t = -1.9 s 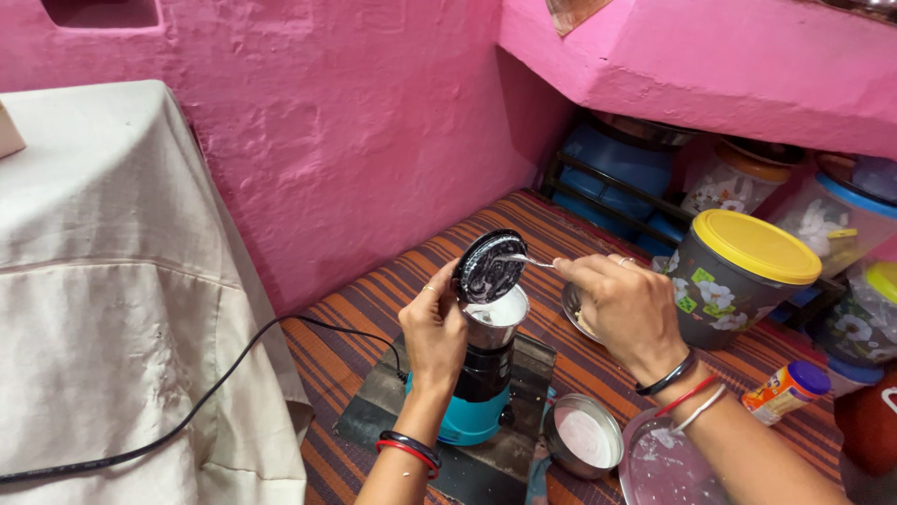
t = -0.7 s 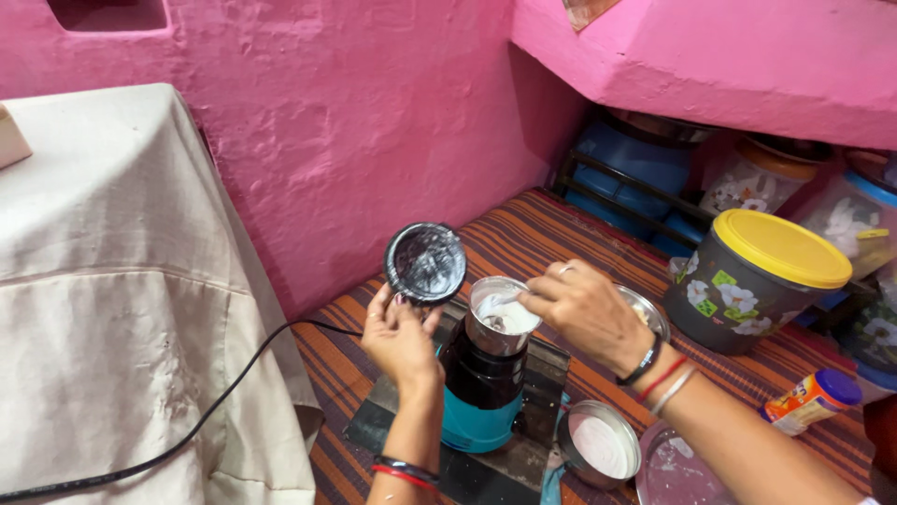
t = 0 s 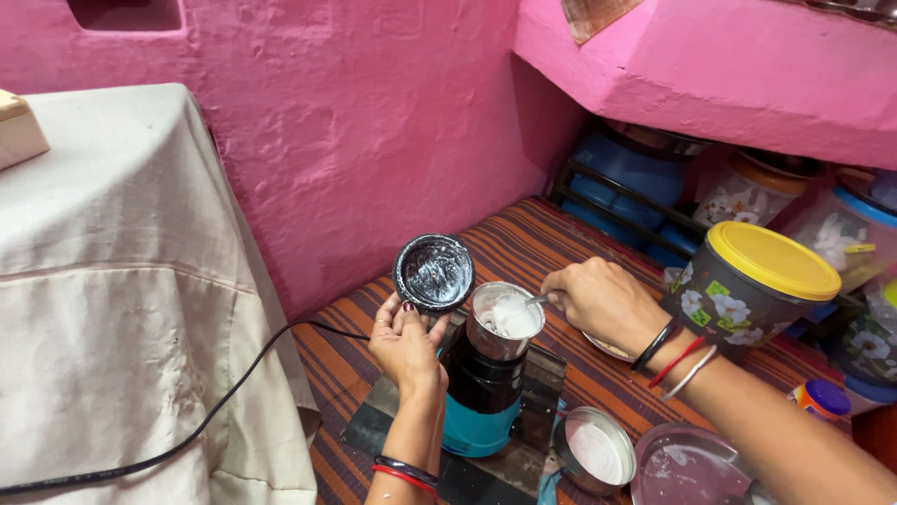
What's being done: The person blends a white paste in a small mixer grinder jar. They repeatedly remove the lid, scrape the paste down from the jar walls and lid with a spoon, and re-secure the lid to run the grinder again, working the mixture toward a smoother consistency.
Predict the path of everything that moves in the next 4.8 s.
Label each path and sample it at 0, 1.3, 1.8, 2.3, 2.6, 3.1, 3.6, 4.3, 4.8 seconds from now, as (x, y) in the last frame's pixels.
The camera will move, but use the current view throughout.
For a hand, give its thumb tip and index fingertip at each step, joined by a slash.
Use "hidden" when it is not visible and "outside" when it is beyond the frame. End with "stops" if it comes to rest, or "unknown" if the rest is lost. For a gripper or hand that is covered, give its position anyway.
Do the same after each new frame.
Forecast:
steel spoon: (535, 300) (525, 303) (538, 325) (541, 306) (548, 304) (545, 311) (520, 309) (522, 302) (536, 312)
right hand: (560, 298)/(545, 295) (557, 303)/(562, 303) (553, 306)/(544, 318) (573, 319)/(562, 314) (585, 324)/(574, 308) (585, 332)/(565, 311) (545, 316)/(529, 306) (545, 306)/(548, 307) (546, 294)/(539, 301)

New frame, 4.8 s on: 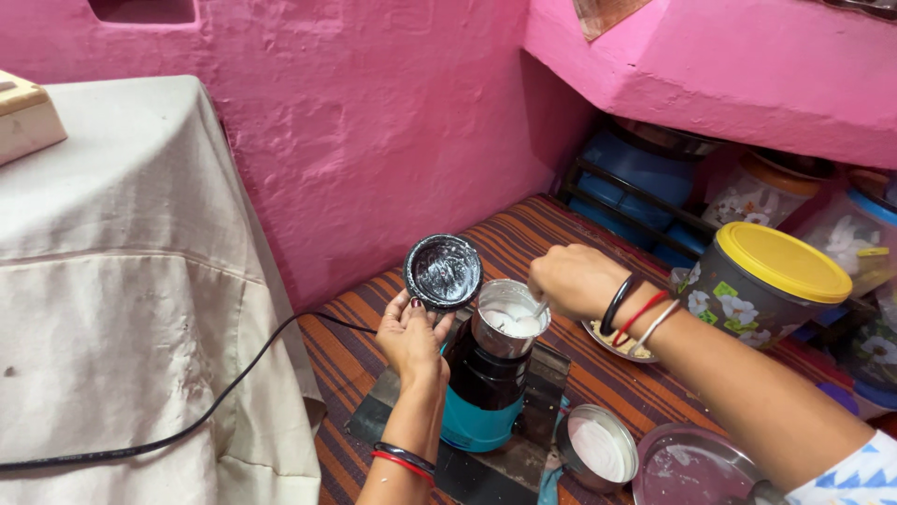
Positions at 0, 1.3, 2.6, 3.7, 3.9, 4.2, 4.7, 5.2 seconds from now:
steel spoon: (540, 309) (540, 298) (513, 315) (520, 314) (530, 310) (541, 304) (539, 324) (540, 300)
left hand: (416, 299)/(416, 287) (415, 300)/(416, 288) (415, 299)/(416, 287) (417, 301)/(416, 287) (421, 303)/(423, 291) (432, 314)/(430, 300) (434, 313)/(427, 297) (429, 313)/(419, 299)
right hand: (550, 290)/(543, 297) (561, 302)/(545, 289) (534, 300)/(539, 302) (537, 305)/(546, 306) (535, 293)/(533, 296) (543, 289)/(542, 302) (566, 313)/(551, 320) (572, 301)/(553, 289)

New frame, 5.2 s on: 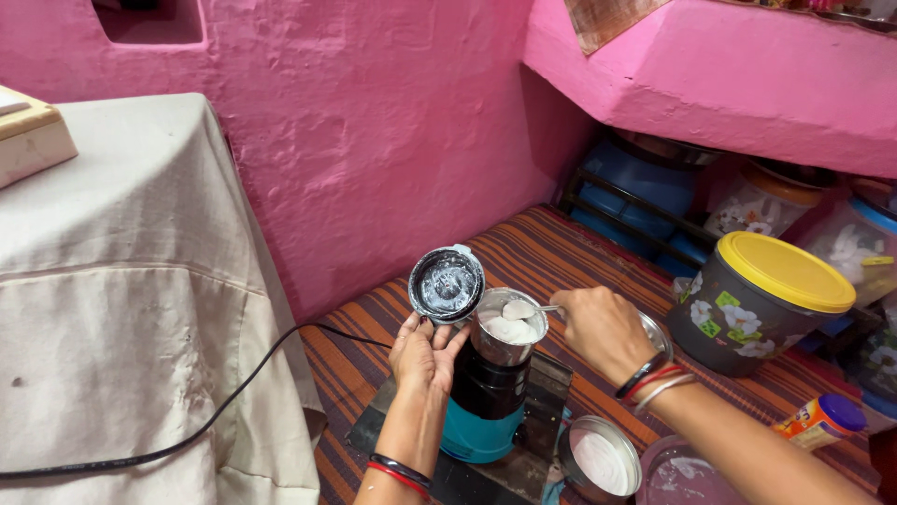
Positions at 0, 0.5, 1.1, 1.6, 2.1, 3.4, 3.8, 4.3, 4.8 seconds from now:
right hand: (572, 310)/(553, 298) (562, 315)/(541, 309) (565, 317)/(552, 316) (549, 309)/(533, 301) (594, 307)/(564, 296) (561, 315)/(544, 309) (569, 301)/(553, 290) (577, 311)/(553, 307) (563, 310)/(544, 304)

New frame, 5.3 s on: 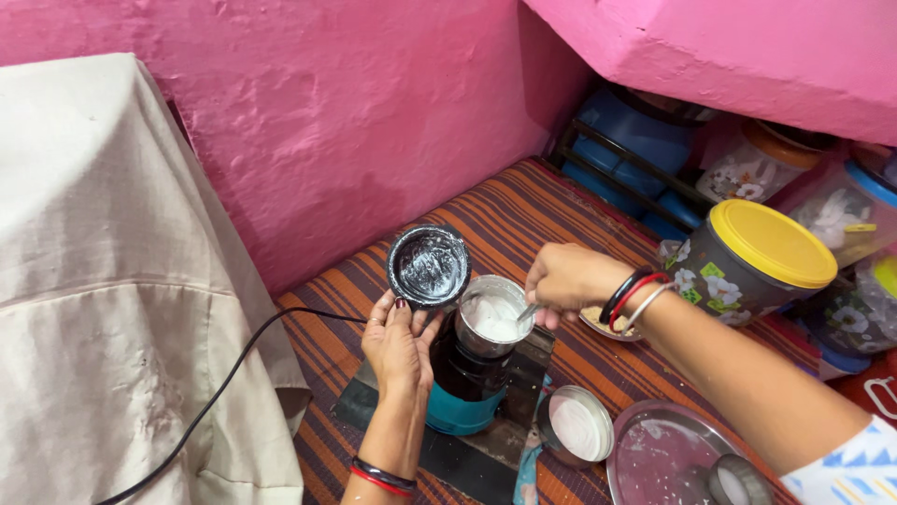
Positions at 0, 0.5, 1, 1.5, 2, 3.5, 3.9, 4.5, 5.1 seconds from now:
black round grinder lid: (429, 267) (427, 265) (427, 265) (428, 268) (428, 271) (439, 267) (471, 269) (511, 307) (492, 298)
steel spoon: (530, 311) (545, 309) (521, 331) (537, 329) (539, 310) (593, 451) stops
left hand: (399, 301)/(398, 286) (397, 301)/(396, 287) (398, 302)/(396, 286) (400, 300)/(397, 288) (398, 302)/(398, 289) (412, 301)/(408, 285) (434, 299)/(435, 277) (488, 345)/(517, 320) (490, 314)/(470, 272)
right hand: (534, 294)/(531, 304) (572, 310)/(557, 308) (563, 341)/(534, 323) (571, 335)/(549, 315) (568, 326)/(564, 314) (605, 458)/(599, 451) (625, 429)/(630, 407) (600, 352)/(599, 334) (493, 275)/(492, 250)

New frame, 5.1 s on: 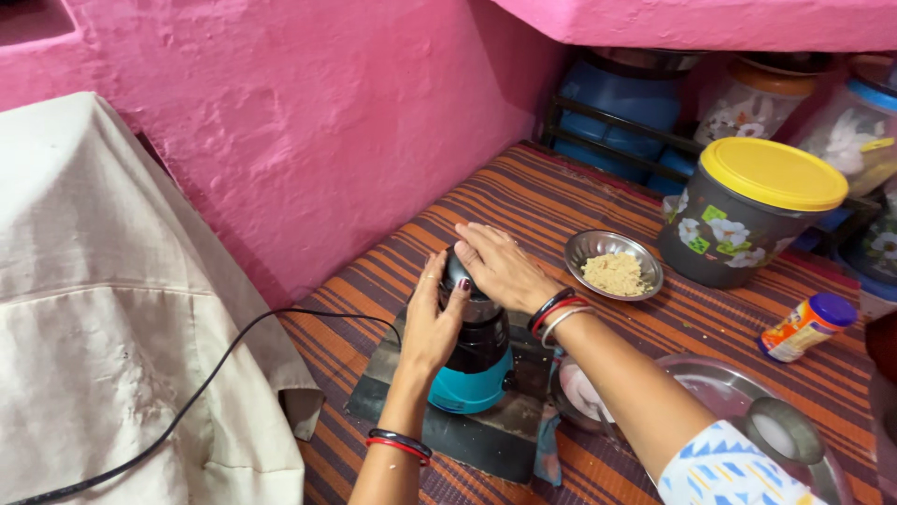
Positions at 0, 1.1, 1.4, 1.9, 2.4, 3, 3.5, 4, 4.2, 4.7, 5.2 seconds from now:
left hand: (465, 284)/(442, 249) (449, 272)/(451, 246) (448, 273)/(453, 246) (498, 307)/(482, 250) (500, 305)/(482, 255) (502, 304)/(483, 255) (502, 301)/(481, 253) (502, 300)/(482, 253) (499, 310)/(481, 254) (489, 300)/(472, 246) (491, 297)/(477, 238)
right hand: (461, 246)/(462, 225) (465, 255)/(457, 234) (472, 249)/(477, 212) (521, 375)/(524, 376) (510, 375)/(514, 381) (505, 375)/(518, 375) (513, 372)/(512, 377) (520, 374)/(512, 367) (530, 295)/(537, 281) (467, 304)/(487, 249) (467, 286)/(488, 245)

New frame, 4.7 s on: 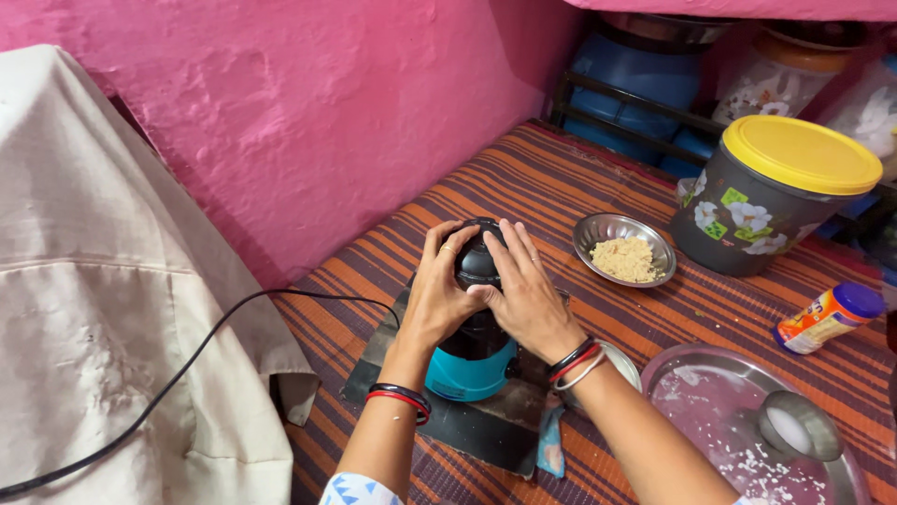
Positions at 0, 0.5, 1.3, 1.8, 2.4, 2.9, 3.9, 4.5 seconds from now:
black round grinder lid: (479, 254) (481, 249) (476, 255) (532, 212) (567, 308) (571, 329) (466, 269) (369, 266)
steel spoon: (610, 402) (610, 402) (610, 402) (610, 402) (610, 402) (604, 396) (597, 264) (451, 258)
left hand: (492, 286)/(474, 227) (494, 283)/(480, 219) (496, 290)/(476, 218) (405, 243)/(405, 224) (501, 285)/(595, 288) (513, 297)/(584, 300) (399, 253)/(464, 233) (311, 255)/(360, 234)
right hand: (467, 291)/(491, 231) (468, 271)/(492, 227) (464, 269)/(479, 231) (585, 195)/(536, 202) (624, 272)/(589, 300) (602, 403)/(599, 416) (638, 294)/(617, 284) (489, 261)/(469, 245)

